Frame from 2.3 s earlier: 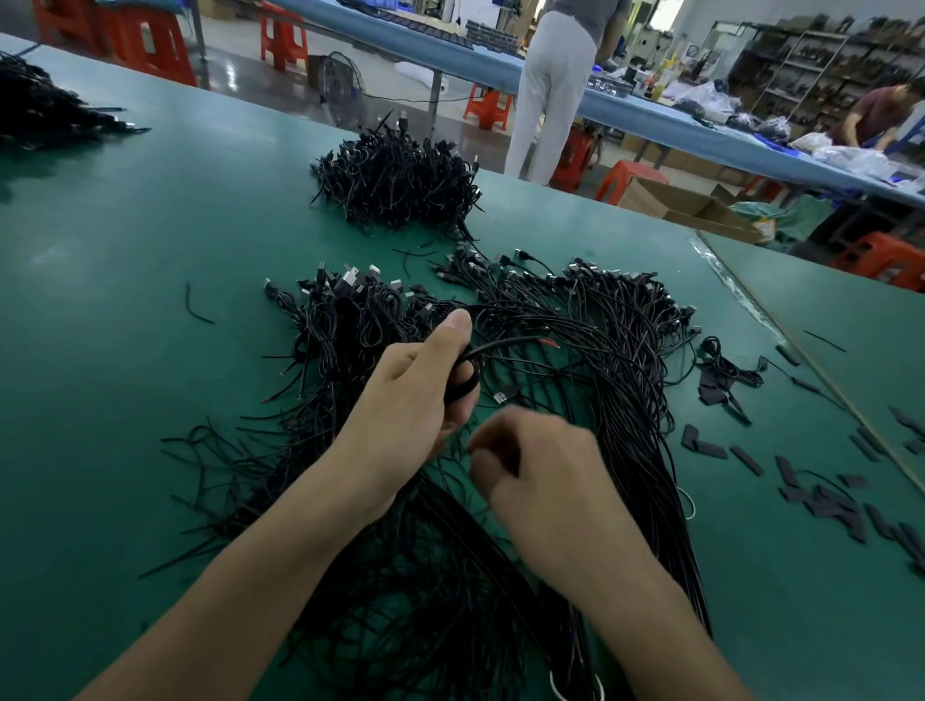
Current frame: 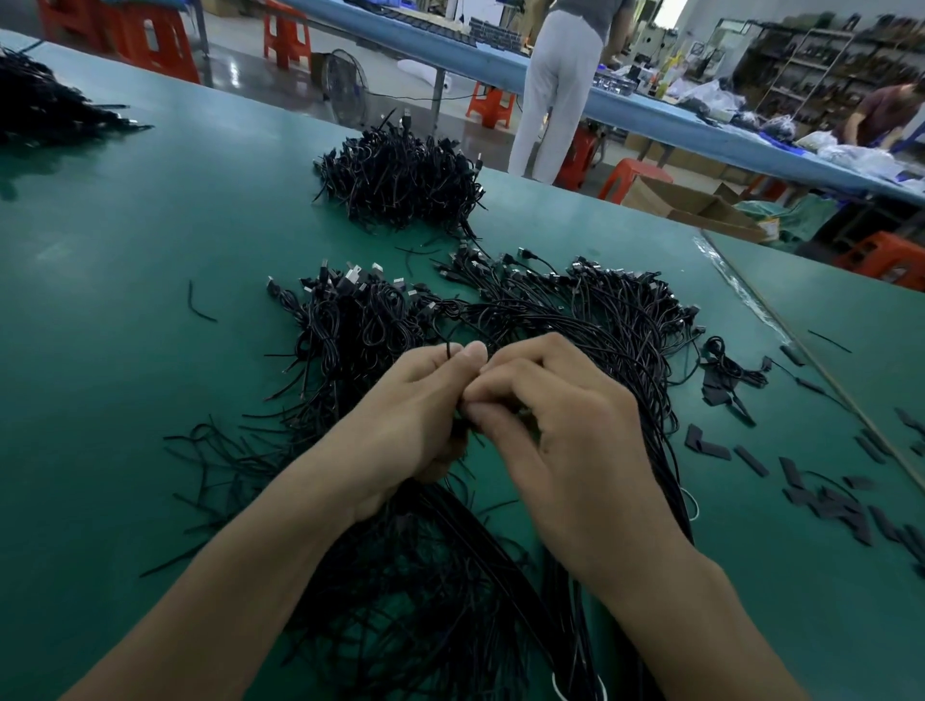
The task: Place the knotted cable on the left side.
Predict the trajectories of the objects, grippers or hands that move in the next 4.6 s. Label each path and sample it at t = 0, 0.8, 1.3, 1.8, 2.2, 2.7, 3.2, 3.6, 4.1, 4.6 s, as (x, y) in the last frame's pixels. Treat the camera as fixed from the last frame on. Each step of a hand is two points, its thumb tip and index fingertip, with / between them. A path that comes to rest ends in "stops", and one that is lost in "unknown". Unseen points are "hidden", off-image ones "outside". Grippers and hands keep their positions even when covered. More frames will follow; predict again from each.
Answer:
black coiled USB cable: (462, 416) (462, 425) (468, 425) (489, 446) (491, 441) (506, 424) (482, 393) (482, 398) (484, 403) (494, 415)
left hand: (485, 342)/(499, 384) (488, 353)/(495, 402) (486, 343)/(476, 404) (487, 337)/(466, 406) (494, 337)/(476, 389) (543, 406)/(489, 388) (518, 441)/(511, 400) (514, 444)/(485, 396) (518, 449)/(479, 394) (506, 383)/(495, 404)
right hand: (475, 401)/(472, 403) (473, 414)/(473, 418) (474, 414)/(468, 420) (469, 423)/(476, 434) (470, 421)/(477, 429) (498, 400)/(493, 398) (501, 389)/(509, 389) (499, 397)/(499, 399) (500, 405)/(498, 405) (507, 399)/(508, 402)

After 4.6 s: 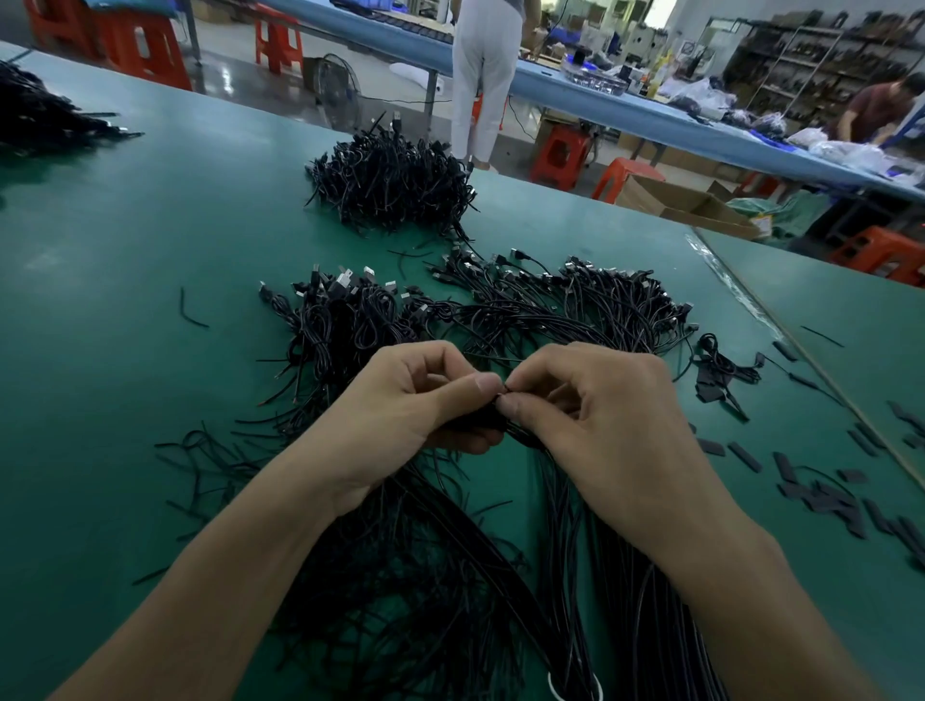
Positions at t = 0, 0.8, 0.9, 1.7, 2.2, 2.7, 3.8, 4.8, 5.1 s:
black coiled USB cable: (486, 416) (487, 405) (486, 398) (494, 369) (474, 389) (513, 361) (481, 417) (478, 379) (497, 401)
left hand: (496, 385)/(486, 405) (504, 435)/(524, 403) (507, 433)/(515, 402) (449, 372)/(511, 346) (470, 321)/(498, 354) (518, 404)/(514, 403) (480, 388)/(528, 415) (515, 395)/(521, 344) (497, 422)/(533, 403)
right hand: (498, 400)/(500, 403) (503, 376)/(498, 384) (499, 373)/(495, 379) (510, 368)/(491, 379) (505, 366)/(493, 383) (518, 346)/(514, 348) (533, 353)/(527, 364) (494, 393)/(479, 397) (501, 398)/(485, 411)

